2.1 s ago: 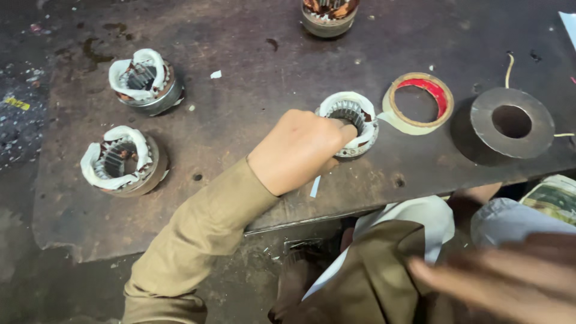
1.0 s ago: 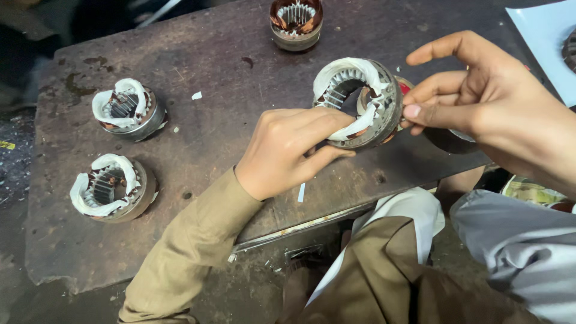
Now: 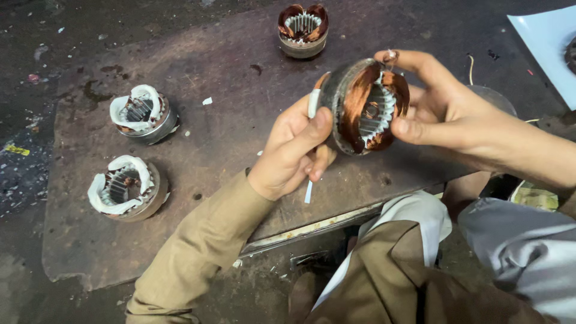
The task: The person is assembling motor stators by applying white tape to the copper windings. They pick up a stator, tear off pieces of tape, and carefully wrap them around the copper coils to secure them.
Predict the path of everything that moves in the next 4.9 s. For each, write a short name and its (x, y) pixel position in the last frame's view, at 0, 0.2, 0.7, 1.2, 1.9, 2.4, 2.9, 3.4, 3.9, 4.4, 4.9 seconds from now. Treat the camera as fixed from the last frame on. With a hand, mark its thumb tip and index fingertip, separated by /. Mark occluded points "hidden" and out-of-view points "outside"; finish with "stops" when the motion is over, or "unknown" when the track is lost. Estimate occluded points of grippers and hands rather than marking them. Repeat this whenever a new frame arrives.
motor stator with copper windings: (362, 106) (369, 110) (367, 148) (389, 132) (389, 132) (353, 167) (350, 159) (345, 159) stops
left hand: (323, 114)/(344, 96) (335, 102)/(357, 106) (339, 102)/(333, 158) (364, 100)/(344, 154) (324, 141)/(319, 137) (353, 153)/(359, 139) (343, 147)/(349, 132) (336, 143)/(337, 134) (340, 142)/(342, 135) (337, 140)/(335, 136) (343, 144)/(342, 133)
right hand: (392, 125)/(379, 61) (389, 119)/(375, 81) (384, 146)/(371, 110) (411, 109)/(401, 87) (352, 171)/(344, 155) (368, 157)/(383, 140) (351, 154)/(362, 133) (349, 149)/(356, 136) (354, 148)/(361, 137) (351, 144)/(361, 134) (353, 158)/(349, 135)

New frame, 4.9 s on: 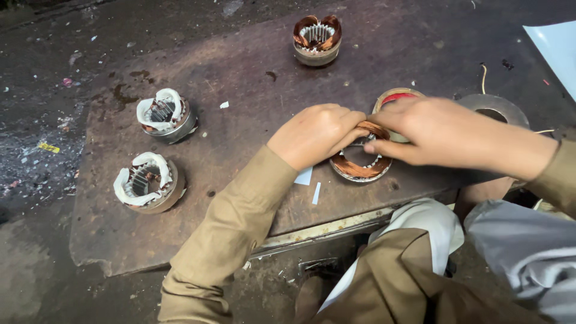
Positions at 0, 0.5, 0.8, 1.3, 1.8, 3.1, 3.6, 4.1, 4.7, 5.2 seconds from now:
motor stator with copper windings: (361, 153) (369, 146) (367, 156) (365, 156) (367, 154) (366, 153) (366, 150) (362, 148) (348, 139) (352, 142)
left hand: (363, 133)/(363, 119) (367, 123)/(358, 122) (362, 143)/(384, 123) (362, 142)/(382, 124) (362, 136)/(357, 126) (355, 197)/(360, 164) (361, 177)/(361, 166) (372, 184)/(360, 156) (356, 177)/(344, 154) (349, 165)/(349, 149)
right hand: (375, 151)/(371, 123) (376, 156)/(372, 96) (377, 164)/(375, 109) (366, 169)/(382, 114) (365, 153)/(372, 113) (387, 197)/(381, 168) (376, 191)/(378, 170) (376, 166)/(374, 157) (356, 157)/(355, 152) (354, 155)/(356, 154)

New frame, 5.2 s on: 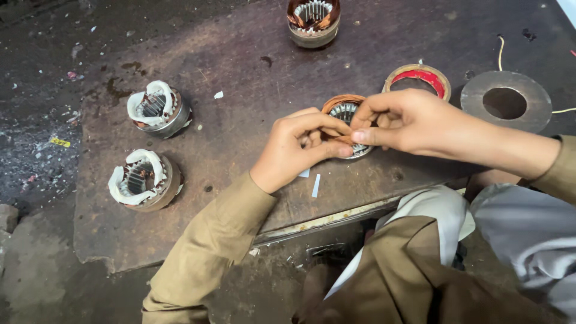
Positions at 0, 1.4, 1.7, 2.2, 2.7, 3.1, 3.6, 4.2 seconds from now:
motor stator with copper windings: (347, 126) (358, 127) (357, 131) (356, 132) (359, 133) (362, 136) stops
left hand: (347, 151)/(346, 134) (359, 162)/(358, 138) (371, 168)/(363, 147) (376, 157)/(341, 127) (364, 161)/(338, 130) (361, 163)/(339, 138) (352, 166)/(336, 142) (356, 168)/(341, 142)
right hand: (351, 139)/(353, 138) (367, 112)/(371, 92) (353, 105)/(356, 84) (360, 114)/(331, 92) (364, 125)/(337, 76) (380, 163)/(351, 98) (380, 166)/(354, 102) (381, 158)/(365, 103)

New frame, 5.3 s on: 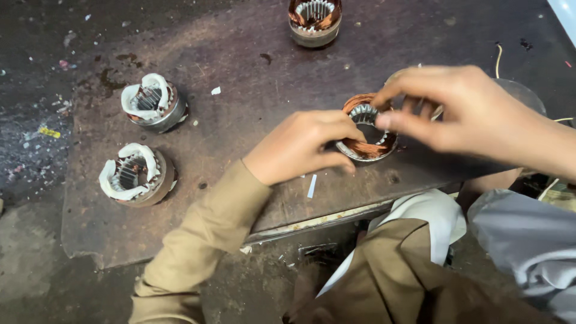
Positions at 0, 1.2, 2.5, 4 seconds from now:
motor stator with copper windings: (367, 129) (358, 126) (350, 129) (354, 133)
masking tape roll with red core: (419, 95) (419, 95) hidden (380, 102)
left hand: (358, 173)/(363, 140) (360, 156)/(362, 145) (341, 120)/(345, 116) (349, 135)/(335, 87)
right hand: (386, 130)/(379, 103) (393, 147)/(367, 119) (348, 124)/(349, 105) (382, 133)/(390, 114)

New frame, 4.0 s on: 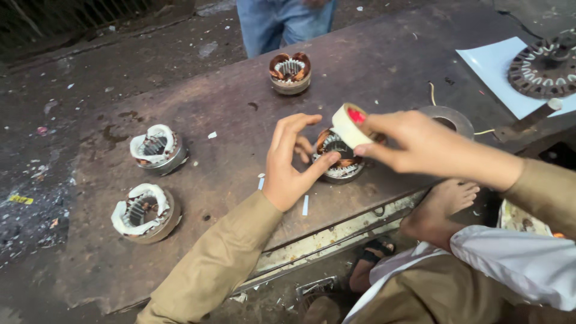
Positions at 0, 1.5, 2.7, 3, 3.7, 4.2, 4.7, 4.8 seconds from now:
masking tape roll with red core: (355, 127) (344, 124) (376, 93) (382, 93) (386, 89) (389, 90) (397, 102) (399, 100)
left hand: (335, 157)/(318, 121) (308, 139)/(304, 129) (317, 136)/(313, 132) (322, 137)/(319, 130) (311, 131)/(310, 123) (315, 137)/(313, 131) (313, 136)/(312, 121) (310, 134)/(308, 118)
right hand: (361, 153)/(365, 138) (352, 160)/(335, 144) (369, 128)/(372, 112) (367, 115)/(363, 96) (364, 114)/(366, 94) (373, 120)/(362, 100) (377, 110)/(375, 103) (378, 106)/(378, 99)

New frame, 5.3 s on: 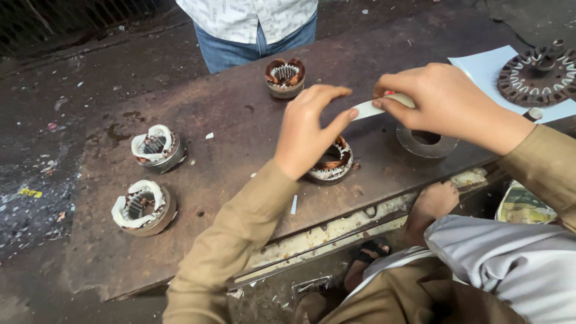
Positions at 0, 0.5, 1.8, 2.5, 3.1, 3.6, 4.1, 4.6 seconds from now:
masking tape roll with red core: (398, 99) (380, 102) (377, 116) (380, 98) (372, 122) stops
strip of white tape: (364, 110) (346, 117) (334, 122) (342, 86) (347, 96) (334, 84) (347, 94) (351, 115)
left hand: (350, 114)/(343, 95) (351, 114)/(346, 105) (350, 114)/(345, 113) (335, 99)/(342, 74) (347, 106)/(342, 72) (339, 111)/(339, 60) (340, 110)/(325, 60) (325, 90)/(332, 78)
right hand: (382, 107)/(383, 98) (364, 112)/(359, 102) (356, 105)/(360, 104) (380, 117)/(361, 91) (366, 77)/(353, 74) (347, 91)/(332, 71) (353, 83)/(347, 47) (344, 106)/(342, 78)

